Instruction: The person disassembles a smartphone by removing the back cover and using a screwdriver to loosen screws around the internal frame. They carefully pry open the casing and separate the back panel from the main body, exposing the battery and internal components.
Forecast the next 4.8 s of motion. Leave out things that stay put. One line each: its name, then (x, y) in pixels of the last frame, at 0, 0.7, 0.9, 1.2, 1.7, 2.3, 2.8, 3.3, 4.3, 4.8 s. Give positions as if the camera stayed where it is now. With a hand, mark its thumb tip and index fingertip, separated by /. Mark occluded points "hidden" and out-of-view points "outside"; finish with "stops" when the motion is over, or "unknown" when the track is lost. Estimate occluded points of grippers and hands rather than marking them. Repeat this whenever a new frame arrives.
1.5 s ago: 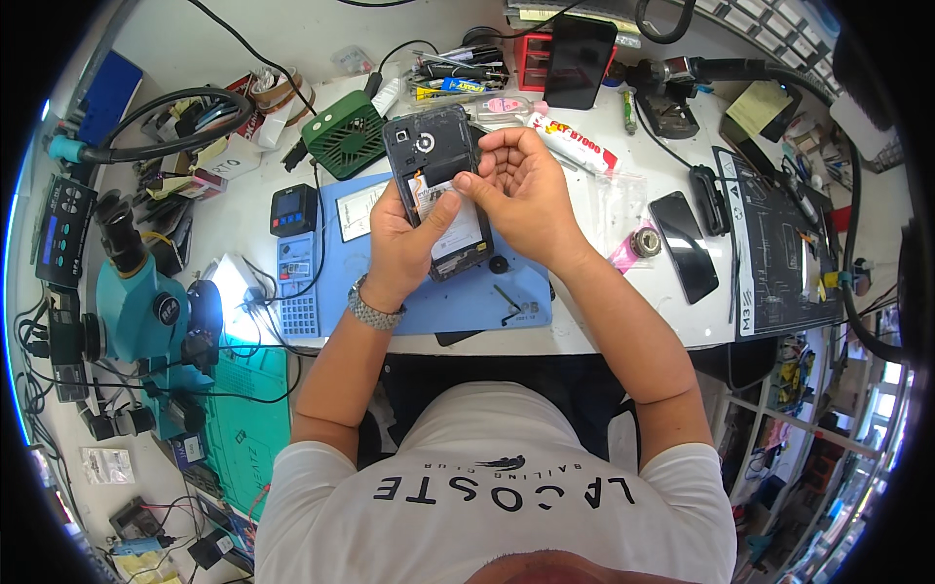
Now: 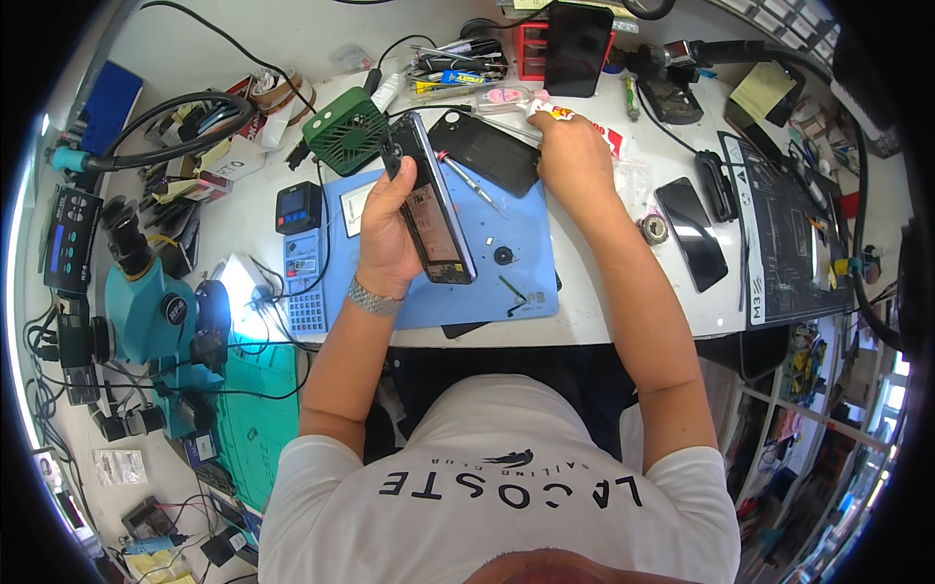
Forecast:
smartphone main body: (430, 201) (434, 203) (442, 205) (439, 203) (439, 202) (441, 200) (454, 213) (463, 221) (442, 181) (445, 166)
black inner phone frame: (418, 175) (421, 176) (430, 175) (424, 171) (425, 173) (431, 162) (448, 179) (461, 185) (426, 157) (435, 140)
thin metal pry tool: (523, 133) (585, 98) (556, 144) (548, 152) (549, 150) (494, 208) (525, 114) (517, 128) (462, 132) (485, 137)
phone battery with white label: (432, 223) (437, 227) (449, 229) (445, 228) (447, 226) (453, 232) (458, 232) (463, 238) (455, 190) (455, 175)
left hand: (405, 164)/(428, 156) (414, 161)/(432, 157) (431, 167)/(442, 153) (423, 167)/(438, 151) (437, 172)/(431, 153) (451, 171)/(437, 149) (466, 179)/(458, 161) (478, 187)/(474, 173) (434, 167)/(424, 140) (400, 155)/(438, 132)
right hand: (554, 155)/(538, 124) (532, 108)/(528, 103) (506, 134)/(512, 123) (502, 142)/(507, 138) (508, 138)/(511, 147) (463, 175)/(475, 161) (494, 150)/(489, 129) (493, 165)/(493, 144) (449, 204)/(473, 147) (437, 210)/(473, 133)

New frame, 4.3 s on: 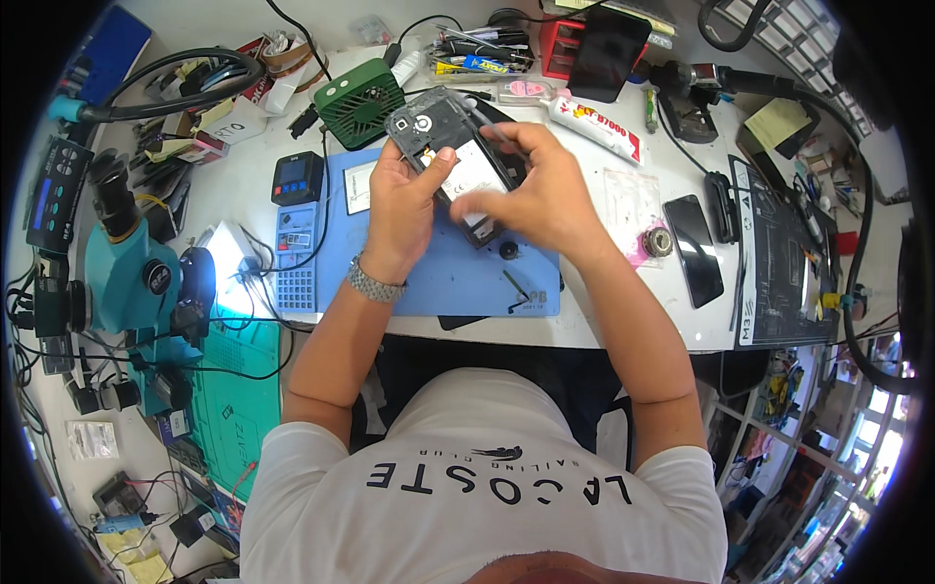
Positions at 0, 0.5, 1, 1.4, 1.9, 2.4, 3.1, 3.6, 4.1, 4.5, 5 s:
smartphone main body: (456, 166) (462, 152) (445, 169) (481, 199) (484, 200) (446, 171) (412, 151) (430, 154) (477, 177) (481, 182) (454, 167)
black inner phone frame: (443, 140) (455, 124) (483, 145) (511, 190) (512, 190) (487, 150) (509, 140) (511, 147) (502, 144) stops
thin metal pry tool: (484, 120) (508, 128) (499, 117) (494, 138) (493, 139) (544, 114) (540, 119) (546, 106) (508, 130) (505, 137) (575, 112)
phone battery with white label: (467, 178) (471, 162) (457, 179) (492, 237) (494, 239) (460, 182) (420, 163) (436, 166) (475, 197) (481, 201) (458, 180)
left hand: (450, 151)/(441, 122) (417, 135)/(458, 116) (468, 168)/(453, 127) (503, 211)/(501, 152) (506, 212)/(504, 155) (475, 178)/(463, 130) (429, 160)/(412, 117) (442, 160)/(441, 114) (484, 190)/(480, 143) (489, 199)/(490, 152) (470, 176)/(466, 130)
right hand: (462, 192)/(491, 136) (450, 197)/(494, 122) (482, 166)/(514, 132) (493, 173)/(496, 157) (496, 172)/(499, 157) (504, 147)/(533, 112) (537, 141)/(542, 143) (539, 129)/(552, 135) (502, 155)/(501, 139) (507, 159)/(504, 146) (537, 118)/(523, 116)

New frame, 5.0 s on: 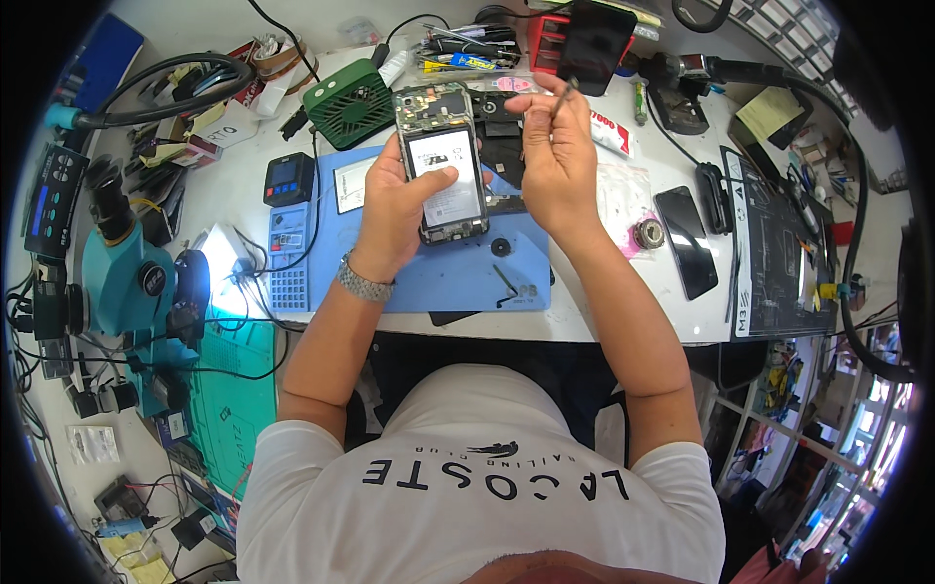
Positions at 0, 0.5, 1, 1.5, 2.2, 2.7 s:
smartphone main body: (441, 164) (424, 158) (423, 156) (421, 158) (424, 164) (437, 159)
thin metal pry tool: (560, 105) (551, 139) (545, 147) (547, 128) (539, 133) (520, 130)
phone battery with white label: (446, 177) (428, 172) (429, 170) (427, 174) (426, 180) (402, 171)
left hand: (457, 172)/(452, 126) (441, 154)/(430, 121) (440, 154)/(425, 120) (449, 155)/(426, 120) (467, 180)/(436, 129) (417, 170)/(443, 113)
right hand: (521, 112)/(508, 110) (497, 132)/(517, 125) (489, 136)/(510, 132) (512, 117)/(516, 117) (498, 126)/(503, 128) (506, 115)/(506, 117)

